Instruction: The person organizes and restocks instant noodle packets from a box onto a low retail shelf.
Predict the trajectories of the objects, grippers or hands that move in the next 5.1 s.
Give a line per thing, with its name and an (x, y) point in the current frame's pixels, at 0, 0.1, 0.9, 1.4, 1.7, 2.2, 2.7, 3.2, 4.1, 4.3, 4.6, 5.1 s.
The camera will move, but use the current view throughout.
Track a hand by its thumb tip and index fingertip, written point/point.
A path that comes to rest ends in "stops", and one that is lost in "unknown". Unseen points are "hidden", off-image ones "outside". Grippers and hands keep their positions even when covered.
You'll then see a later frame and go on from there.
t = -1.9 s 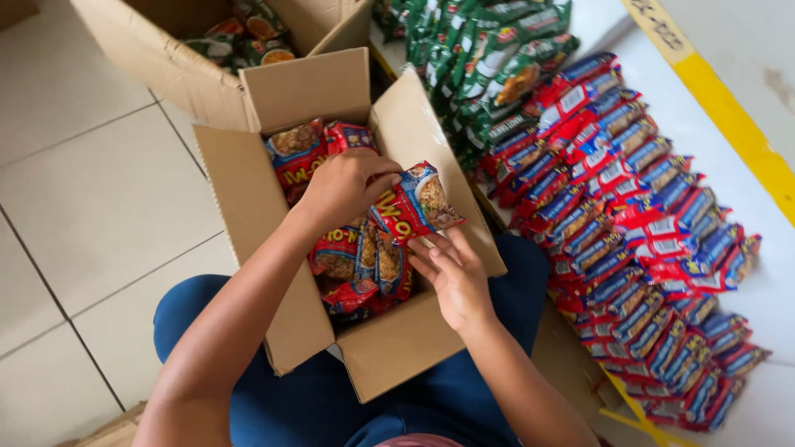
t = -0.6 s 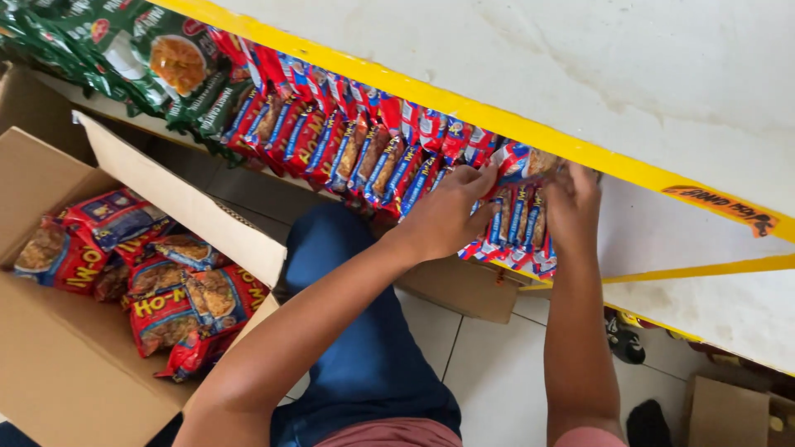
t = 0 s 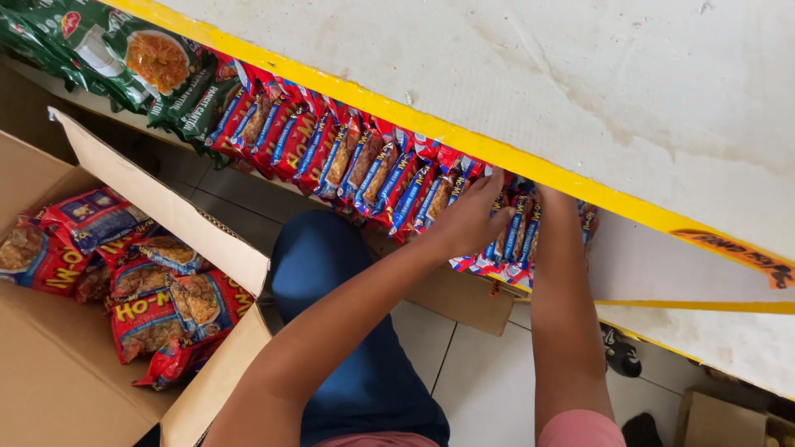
red Ho-Mi noodle packet: (94, 219) (94, 219) (94, 219) (94, 219) (94, 219) (94, 219) (128, 234) (120, 232) (102, 229) (91, 226) (88, 232) (86, 267)
left hand: (511, 213)/(498, 161) (512, 210)/(501, 158) (507, 211)/(490, 159) (474, 248)/(470, 186) (320, 259)/(307, 200) (63, 261)/(56, 243) (77, 274)/(71, 255) (83, 276)/(82, 254) (37, 252)/(32, 242) (5, 249)/(1, 242) outside outside
right hand: (533, 141)/(555, 126) (530, 142)/(550, 127) (524, 141)/(540, 125) (566, 163)/(577, 139) (430, 220)/(422, 200) (146, 264)/(131, 246) (157, 250)/(159, 237) (151, 249)/(154, 245) (140, 247)/(149, 224) (137, 247)/(140, 226) (126, 255)/(127, 233) (132, 293)/(129, 265)

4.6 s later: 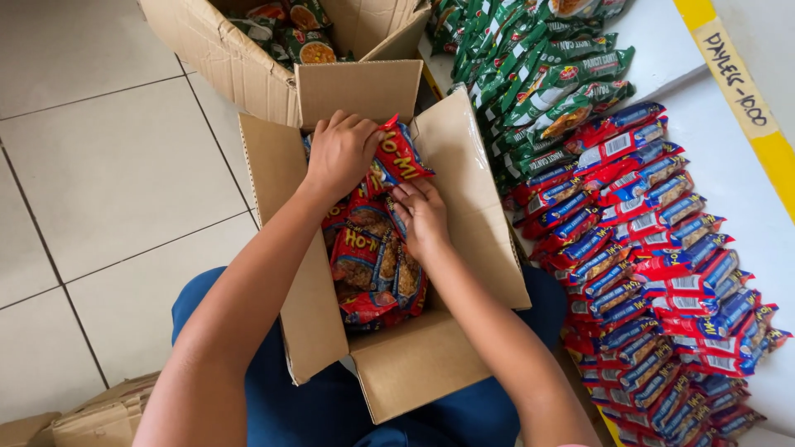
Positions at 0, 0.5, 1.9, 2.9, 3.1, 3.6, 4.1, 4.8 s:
red Ho-Mi noodle packet: (397, 156) (436, 212) outside hidden hidden hidden hidden hidden
left hand: (379, 133)/(373, 134) (417, 193)/(416, 189) outside (764, 433)/(761, 424) (762, 436)/(756, 427) (731, 410)/(737, 404) (722, 418)/(724, 393) (687, 392)/(692, 356)
right hand: (405, 196)/(412, 178) (451, 260)/(455, 233) outside (761, 400)/(770, 397) (766, 403)/(775, 400) (744, 401)/(752, 399) (753, 402)/(758, 399) (761, 443)/(781, 432)

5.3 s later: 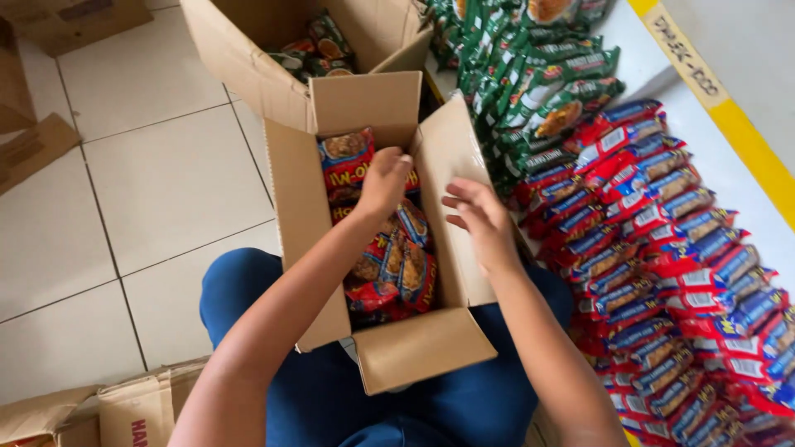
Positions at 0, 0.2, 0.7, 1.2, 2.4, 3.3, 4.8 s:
red Ho-Mi noodle packet: (347, 159) (345, 156) (348, 154) (350, 151) (401, 160) (582, 298) (718, 422)
left hand: (408, 159)/(402, 149) (349, 148)/(343, 152) (352, 151)/(324, 155) (355, 156)/(319, 154) (359, 159)/(362, 146) (549, 295)/(566, 282) (762, 441)/(782, 430)
right hand: (460, 206)/(455, 183) (403, 177)/(398, 157) (369, 157)/(369, 136) (370, 153)/(369, 131) (422, 188)/(426, 158) (626, 353)/(646, 328) (781, 410)/(777, 403)

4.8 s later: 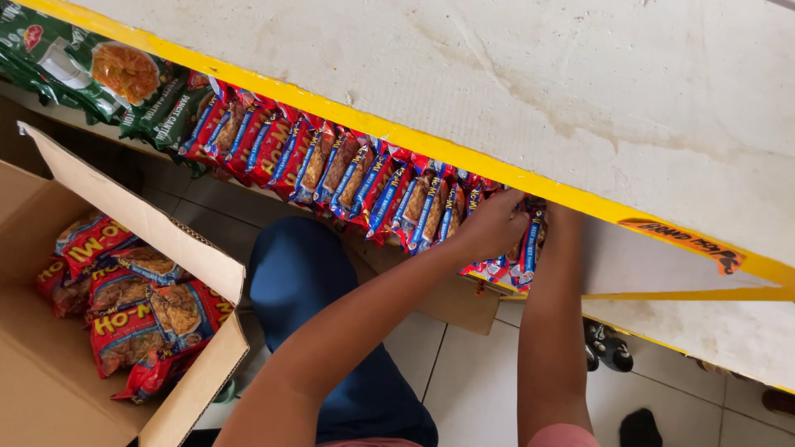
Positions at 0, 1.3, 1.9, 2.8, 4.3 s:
red Ho-Mi noodle packet: (94, 242) (94, 242) (94, 242) (109, 271) (107, 284)
left hand: (523, 214)/(536, 187) (438, 264)/(443, 229) (148, 283)/(147, 256) (64, 282)/(88, 285) (43, 294)/(79, 304)
right hand: (559, 153)/(564, 144) (553, 192)/(559, 167) (165, 295)/(155, 265) (109, 288)/(130, 274) (107, 286)/(107, 262)

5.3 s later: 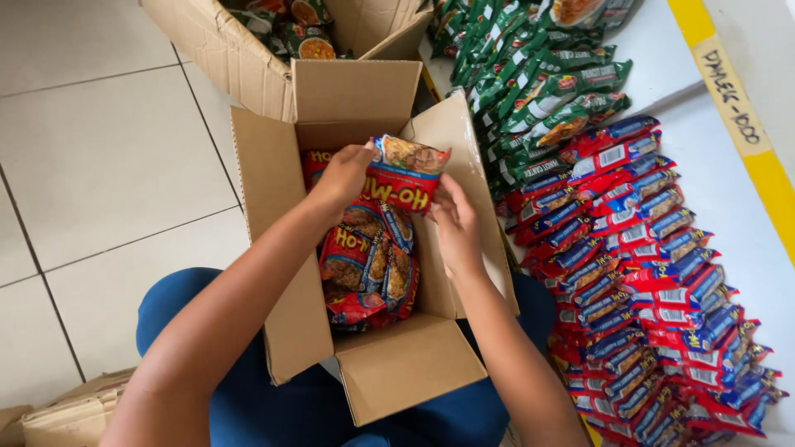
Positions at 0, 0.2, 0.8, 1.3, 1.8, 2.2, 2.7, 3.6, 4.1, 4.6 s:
red Ho-Mi noodle packet: (405, 174) (451, 199) (655, 364) outside outside hidden hidden hidden hidden hidden
red Ho-Mi noodle packet: (400, 279) (400, 279) (400, 279) (400, 279) (400, 279) (400, 279) (400, 279) (400, 279) (400, 279) (402, 297)
left hand: (369, 144)/(378, 153) (416, 170)/(421, 170) (623, 346)/(620, 328) outside outside outside outside outside (489, 291)/(492, 285) (410, 259)/(417, 256)
right hand: (435, 205)/(440, 175) (479, 240)/(492, 207) (654, 399)/(692, 384) outside outside outside outside outside (568, 381)/(567, 357) (426, 294)/(427, 279)

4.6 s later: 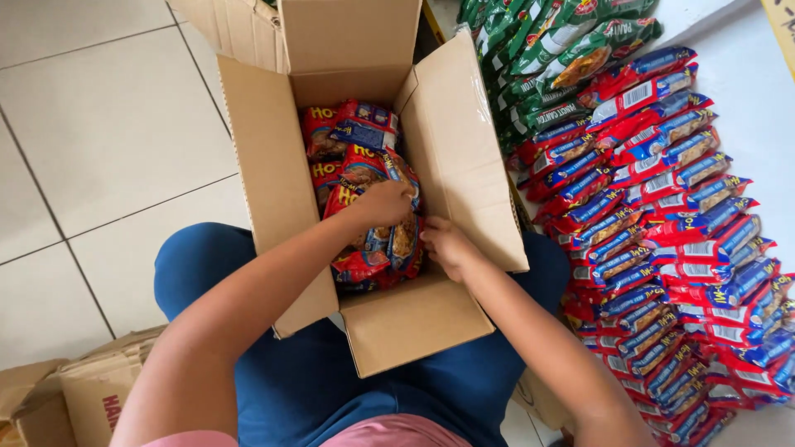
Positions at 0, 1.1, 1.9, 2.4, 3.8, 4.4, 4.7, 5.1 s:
red Ho-Mi noodle packet: (400, 236) (375, 222) (385, 222) (388, 222) (656, 369) (723, 437) (700, 427) hidden
left hand: (405, 194)/(413, 192) (349, 205)/(349, 200) (356, 209)/(356, 200) (364, 212)/(364, 211) (650, 372)/(661, 355) outside outside/(747, 439) outside/(731, 439)
right hand: (423, 230)/(425, 217) (392, 220)/(386, 194) (416, 233)/(421, 221) (420, 237)/(419, 219) (642, 402)/(676, 381) (760, 439)/(768, 434) (747, 426)/(753, 421) (727, 423)/(732, 418)

